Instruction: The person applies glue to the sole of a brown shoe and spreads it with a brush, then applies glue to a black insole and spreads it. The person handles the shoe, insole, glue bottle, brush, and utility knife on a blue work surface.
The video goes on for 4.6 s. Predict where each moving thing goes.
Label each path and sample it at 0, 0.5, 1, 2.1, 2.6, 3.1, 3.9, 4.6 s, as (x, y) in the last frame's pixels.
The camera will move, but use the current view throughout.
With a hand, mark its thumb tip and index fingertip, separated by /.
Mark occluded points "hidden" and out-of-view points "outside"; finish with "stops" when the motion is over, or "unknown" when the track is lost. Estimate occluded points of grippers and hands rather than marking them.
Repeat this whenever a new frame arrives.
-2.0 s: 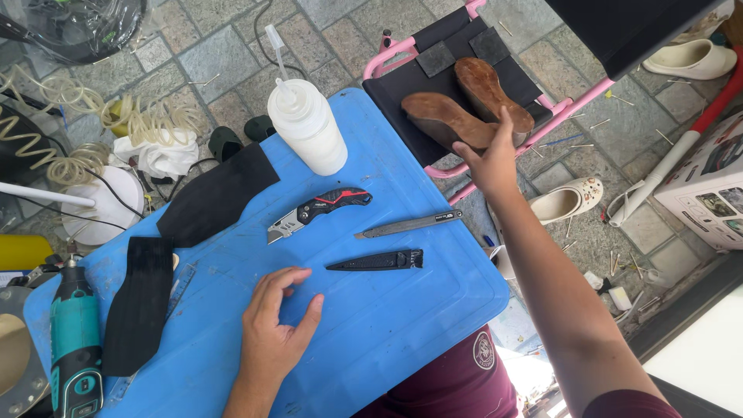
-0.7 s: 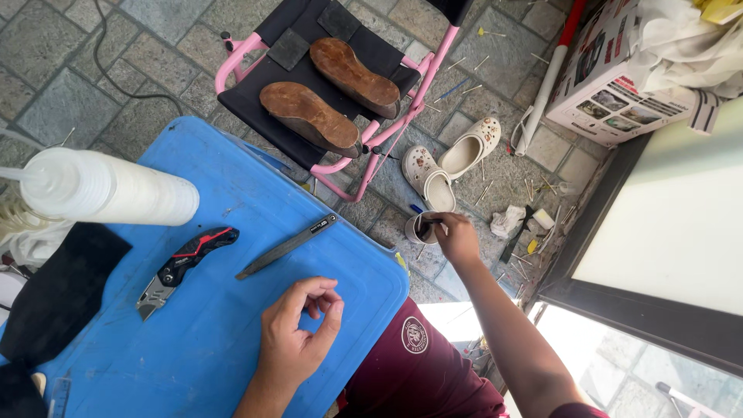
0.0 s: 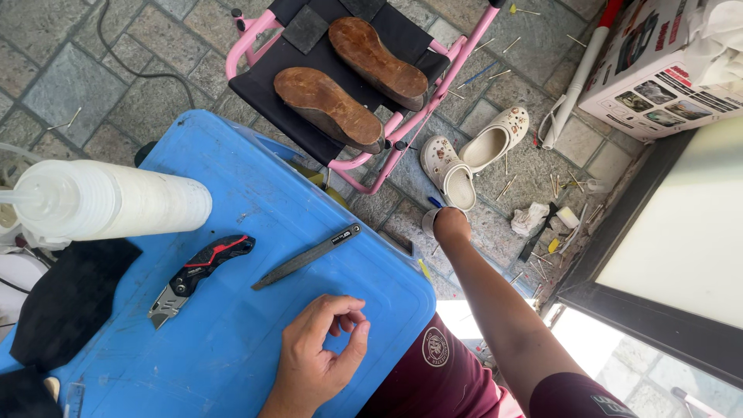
black glue brush: hidden hidden hidden (386, 359) (242, 387) (259, 403) (231, 413) (212, 390)
stained white rag: hidden hidden hidden outside (183, 375) outside outside outside
left hand: (368, 322)/(359, 305) (368, 322)/(361, 307) (367, 326)/(360, 310) outside (204, 367)/(194, 371) outside outside outside
right hand: (446, 218)/(446, 219) (442, 220)/(443, 223) (444, 218)/(444, 220) (415, 356)/(408, 355) (254, 397)/(248, 403) (268, 409)/outside outside outside

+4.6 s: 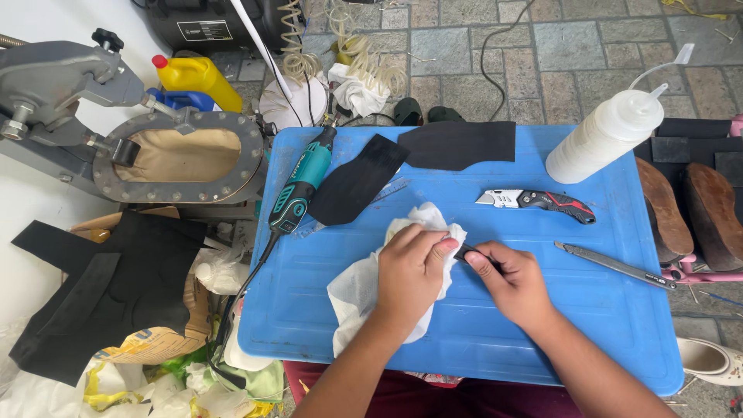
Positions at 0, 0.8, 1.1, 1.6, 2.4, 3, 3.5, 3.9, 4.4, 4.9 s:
black glue brush: (474, 255) (480, 264) (482, 245) (463, 251) (634, 256) (660, 216) (566, 229) (590, 238) (564, 260) (561, 270)
black insole piece: (457, 145) (457, 145) (457, 145) (457, 145) (457, 145) (457, 145) (489, 140) (522, 122) (537, 263) (525, 257)
red and black utility knife: (537, 201) (537, 201) (537, 201) (537, 201) (537, 201) (537, 201) (537, 201) (575, 216) (596, 217) (596, 217)
slim gray snap-off knife: (615, 265) (615, 265) (615, 265) (615, 265) (598, 256) (632, 218) stops
stained white rag: (392, 279) (405, 298) (411, 279) (417, 288) (143, 355) (208, 322) stops
left hand: (452, 243)/(447, 239) (444, 252)/(435, 258) (417, 226)/(414, 225) (451, 247)/(445, 237) (167, 331)/(153, 321) (318, 225)/(301, 200) (470, 181)/(477, 110) (485, 174)/(499, 85) (471, 300)/(541, 236) (434, 255)/(458, 189)
right hand: (468, 257)/(467, 258) (471, 267)/(469, 268) (483, 250)/(485, 248) (474, 255)/(468, 269) (598, 284)/(633, 249) (626, 240)/(657, 244) (559, 239)/(580, 220) (580, 251)/(601, 227) (536, 269)/(558, 271) (546, 286)/(550, 278)

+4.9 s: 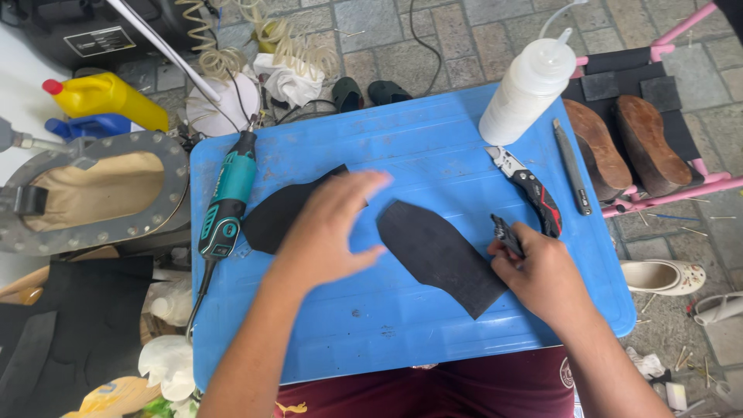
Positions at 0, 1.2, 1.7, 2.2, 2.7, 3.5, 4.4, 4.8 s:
black glue brush: (509, 238) (559, 204) (496, 146) (516, 136) (518, 168) (467, 164) (462, 161) (472, 164)
white squeeze glue bottle: (526, 94) (526, 94) (528, 93) (508, 92) (469, 144) (422, 144) (417, 143) (424, 146)
black insole piece: (441, 255) (441, 255) (390, 275) (360, 278) (354, 264) (343, 258) stops
left hand: (378, 250)/(383, 178) (364, 208)/(355, 189) (400, 284)/(397, 234) (393, 296)/(393, 236) (391, 261)/(373, 210) (376, 275)/(372, 223) stops
right hand: (496, 257)/(500, 248) (549, 173)/(534, 196) (552, 119)/(492, 98) (552, 90)/(522, 82) (462, 166)/(489, 129) (417, 168)/(435, 135) (411, 162)/(423, 140) (420, 164)/(431, 142)

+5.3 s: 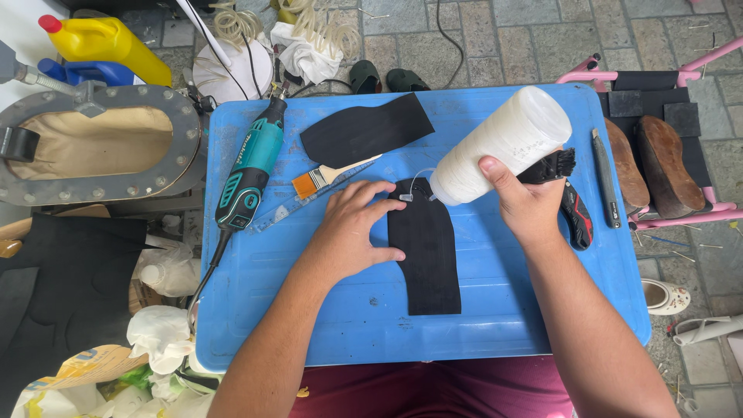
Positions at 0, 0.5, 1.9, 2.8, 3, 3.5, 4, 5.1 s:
black glue brush: (541, 170) (556, 182) (568, 245) (553, 227) (507, 169) (498, 148) (507, 206) (459, 210)
white squeeze glue bottle: (502, 146) (515, 159) (521, 222) (530, 198) (500, 130) (505, 95) stops
black insole piece: (426, 246) (426, 245) (425, 246) (426, 246) (424, 250) (421, 255) (421, 262) (428, 260)
left hand: (401, 263)/(402, 210) (401, 263)/(402, 210) (401, 263)/(402, 212) (409, 262)/(405, 208) (404, 269)/(406, 210) (406, 267)/(407, 217) (416, 266)/(415, 222) (432, 257)/(406, 225)
right hand: (486, 162)/(506, 138) (499, 174)/(519, 148) (512, 241)/(523, 214) (576, 187)/(537, 185) (544, 121)/(504, 112) (534, 104)/(476, 109) (514, 228)/(509, 193) (443, 214)/(455, 207)

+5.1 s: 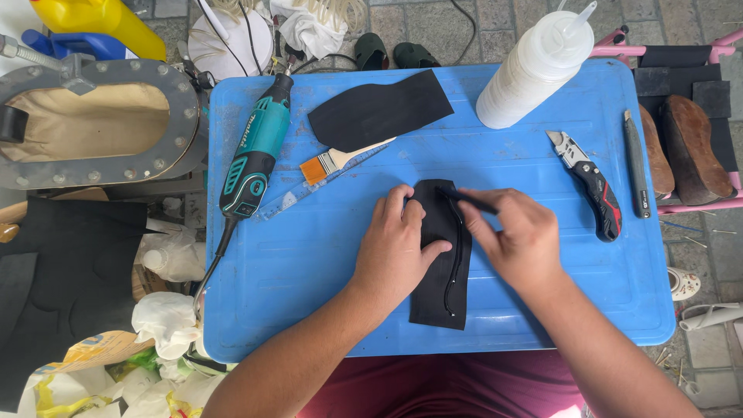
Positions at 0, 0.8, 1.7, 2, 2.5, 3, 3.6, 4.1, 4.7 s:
black glue brush: (478, 203) (482, 171) (465, 239) (462, 249) (481, 174) (524, 198) (497, 235) (531, 197) (484, 256)
black insole piece: (442, 254) (441, 256) (448, 255) (449, 253) (456, 257) (457, 254) (457, 248) (460, 250) (453, 248)
left hand: (447, 251)/(420, 217) (434, 252)/(417, 225) (438, 254)/(415, 211) (435, 274)/(412, 216) (435, 278)/(413, 218) (436, 276)/(413, 218) (444, 271)/(415, 215) (449, 274)/(418, 218) (426, 284)/(438, 171)
right hand: (461, 208)/(475, 200) (480, 173)/(487, 172) (452, 242)/(463, 231) (458, 251)/(469, 240) (478, 174)/(492, 180) (519, 197)/(527, 195) (489, 239)/(502, 231) (526, 199)/(533, 198) (478, 267)/(487, 257)

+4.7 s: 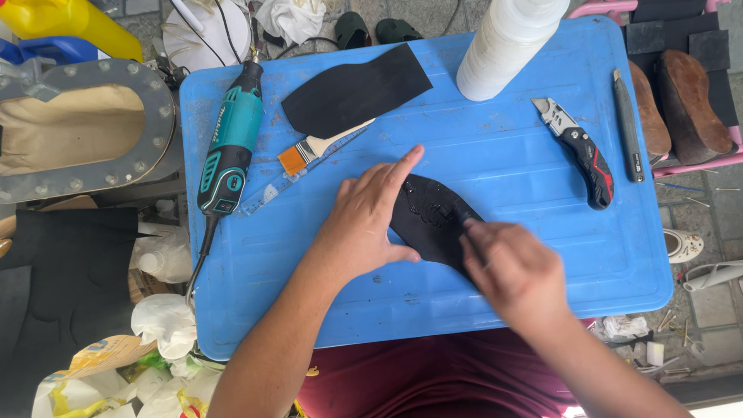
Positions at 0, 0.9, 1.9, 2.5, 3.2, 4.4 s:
black glue brush: (474, 232) (498, 231) (505, 225) (510, 193) (565, 172) (450, 239)
left hand: (418, 266)/(418, 148) (398, 254)/(407, 167) (403, 269)/(376, 194) (406, 269)/(376, 196) (410, 268)/(375, 200) (400, 271)/(371, 200)
right hand: (469, 245)/(477, 234) (496, 227)/(505, 215) (508, 239)/(513, 221) (518, 192)/(528, 189) (554, 172)/(566, 174) (439, 244)/(445, 229)

